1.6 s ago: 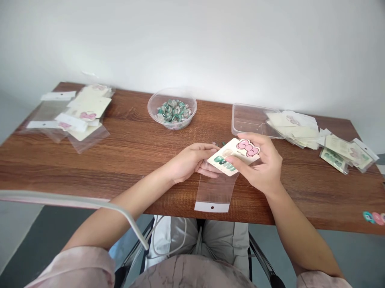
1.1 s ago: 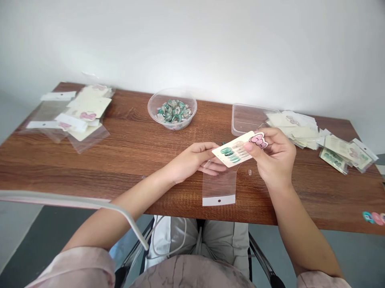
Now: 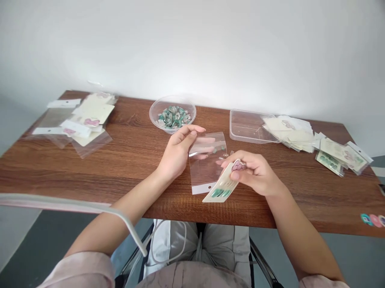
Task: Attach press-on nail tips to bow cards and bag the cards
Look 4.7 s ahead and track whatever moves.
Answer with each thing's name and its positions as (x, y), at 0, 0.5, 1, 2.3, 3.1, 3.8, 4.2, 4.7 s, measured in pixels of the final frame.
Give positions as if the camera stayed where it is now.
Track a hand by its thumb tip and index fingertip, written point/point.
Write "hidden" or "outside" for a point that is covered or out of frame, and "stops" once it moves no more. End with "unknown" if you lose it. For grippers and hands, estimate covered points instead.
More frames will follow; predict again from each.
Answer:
bow card with green and beige nail tips: (224, 183) (222, 177) (227, 168) (221, 179) (256, 142) (252, 144) (244, 148) (241, 148)
clear plastic bag with white header: (208, 163) (214, 162) (223, 157) (220, 162) (223, 177) (218, 183) stops
left hand: (201, 132)/(202, 132) (205, 135)/(211, 144) (222, 161)/(223, 136) (222, 161)/(223, 139) (230, 172)/(234, 162) stops
right hand: (227, 175)/(220, 167) (227, 171)/(223, 164) (233, 165)/(229, 159) (225, 176)/(223, 173) (271, 140)/(273, 138) (265, 142)/(266, 138) (256, 144)/(260, 136) (233, 160)/(259, 126)

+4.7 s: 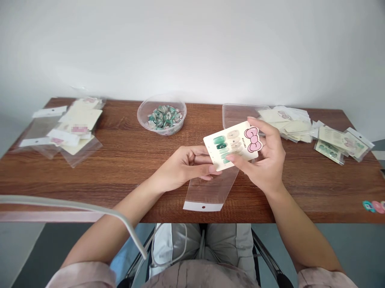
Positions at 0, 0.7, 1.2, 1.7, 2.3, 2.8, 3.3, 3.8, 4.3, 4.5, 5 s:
bow card with green and beige nail tips: (232, 146) (232, 147) (231, 144) (223, 147) (222, 150) (222, 150) (221, 157) (226, 157) (224, 167) (224, 169) (217, 177)
clear plastic bag with white header: (211, 186) (210, 186) (208, 181) (207, 181) (206, 180) (207, 181) (209, 185) (213, 185) (211, 192) (210, 193) (210, 197)
left hand: (222, 171)/(224, 159) (223, 172)/(226, 160) (220, 171)/(226, 154) (222, 175)/(226, 157) (218, 170)/(225, 157) (219, 171)/(223, 160) (220, 173)/(218, 168) (217, 172)/(222, 168) (210, 150)/(222, 172) (212, 152)/(222, 173) (216, 159)/(214, 175)
right hand: (225, 158)/(248, 121) (222, 160)/(236, 132) (223, 155)/(235, 131) (218, 159)/(225, 134) (218, 162)/(222, 137) (223, 159)/(223, 139) (225, 164)/(220, 149) (231, 164)/(225, 150) (229, 172)/(218, 160) (229, 173)/(216, 162) (222, 180)/(209, 170)

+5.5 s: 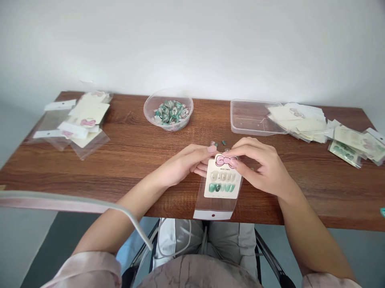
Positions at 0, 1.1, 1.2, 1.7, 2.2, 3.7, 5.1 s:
bow card with green and beige nail tips: (223, 177) (214, 173) (214, 174) (214, 166) (218, 167) (223, 165) (226, 171)
clear plastic bag with white header: (218, 191) (213, 176) (213, 176) (214, 167) (217, 169) (222, 170) (225, 177)
left hand: (221, 148)/(229, 167) (215, 144)/(224, 148) (216, 145)/(225, 149) (215, 147)/(222, 140) (217, 146)/(217, 135) (215, 142)/(221, 138) (221, 150)/(223, 146)
right hand: (229, 162)/(221, 159) (221, 162)/(221, 163) (221, 163)/(221, 164) (222, 155)/(220, 144) (225, 152)/(223, 150) (237, 148)/(232, 139) (232, 155)/(228, 146)

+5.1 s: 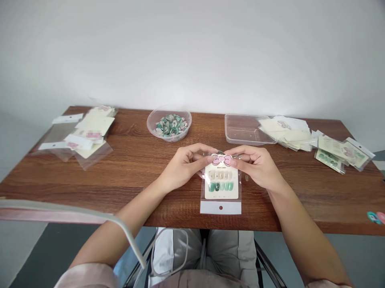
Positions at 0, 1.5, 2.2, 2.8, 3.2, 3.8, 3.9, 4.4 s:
bow card with green and beige nail tips: (221, 178) (220, 172) (222, 175) (222, 179) (222, 187) (225, 199) (225, 199) (219, 184)
clear plastic bag with white header: (221, 183) (220, 176) (222, 179) (222, 185) (222, 193) (225, 205) (225, 206) (218, 188)
left hand: (217, 159)/(219, 155) (213, 154)/(216, 149) (215, 158)/(215, 152) (210, 161)/(216, 155) (210, 166)/(215, 168) (211, 175)/(213, 181) (211, 176)/(212, 183) (216, 172)/(198, 178)
right hand: (227, 163)/(223, 155) (231, 155)/(227, 151) (232, 155)/(227, 152) (235, 159)/(230, 154) (238, 165)/(235, 167) (242, 174)/(237, 180) (242, 174)/(237, 181) (237, 172)/(232, 180)

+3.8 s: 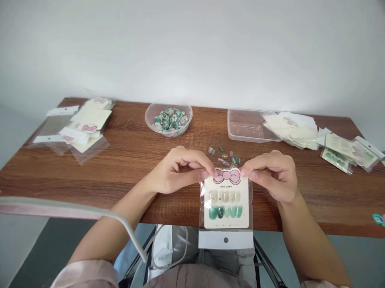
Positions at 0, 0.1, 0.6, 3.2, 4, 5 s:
bow card with green and beige nail tips: (226, 200) (226, 201) (220, 184) hidden hidden hidden
clear plastic bag with white header: (226, 207) (226, 208) (219, 188) hidden hidden hidden
left hand: (212, 174)/(214, 181) (211, 175)/(213, 183) (217, 171)/(198, 176) (121, 107)/(125, 110) (103, 131)/(96, 131) unknown
right hand: (245, 173)/(240, 180) (245, 174)/(240, 181) (239, 171)/(234, 179) (310, 134)/(344, 116) (285, 132)/(285, 128) (283, 132)/(281, 127)

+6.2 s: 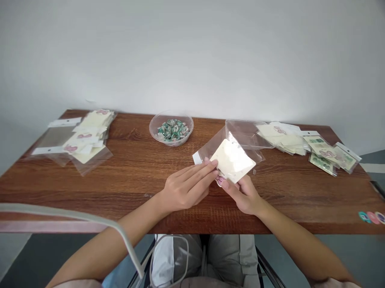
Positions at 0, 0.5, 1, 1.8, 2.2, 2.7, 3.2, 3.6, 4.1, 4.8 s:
blank cream card with pink bow: (232, 162) (225, 164) (217, 164) (214, 169) (214, 171) (215, 173) (229, 165) (233, 161) (236, 155) (235, 155)
clear plastic bag with white header: (218, 147) (214, 151) (207, 153) (206, 159) (206, 160) (207, 162) (193, 151) (191, 160) (187, 169) (176, 171)
left hand: (208, 182)/(218, 175) (209, 180)/(215, 174) (209, 177)/(212, 172) (206, 177)/(208, 179) (207, 177)/(209, 178) (207, 177)/(209, 177) (185, 146)/(182, 151) (178, 152)/(180, 154) (179, 156)/(181, 159) (175, 156)/(171, 165)
right hand: (221, 182)/(211, 181) (215, 182)/(204, 182) (210, 178)/(219, 189) (211, 177)/(224, 193) (211, 179)/(227, 192) (212, 181)/(229, 194) (234, 172)/(226, 184) (239, 168)/(228, 176) (240, 162)/(227, 166) (240, 162)/(227, 163)

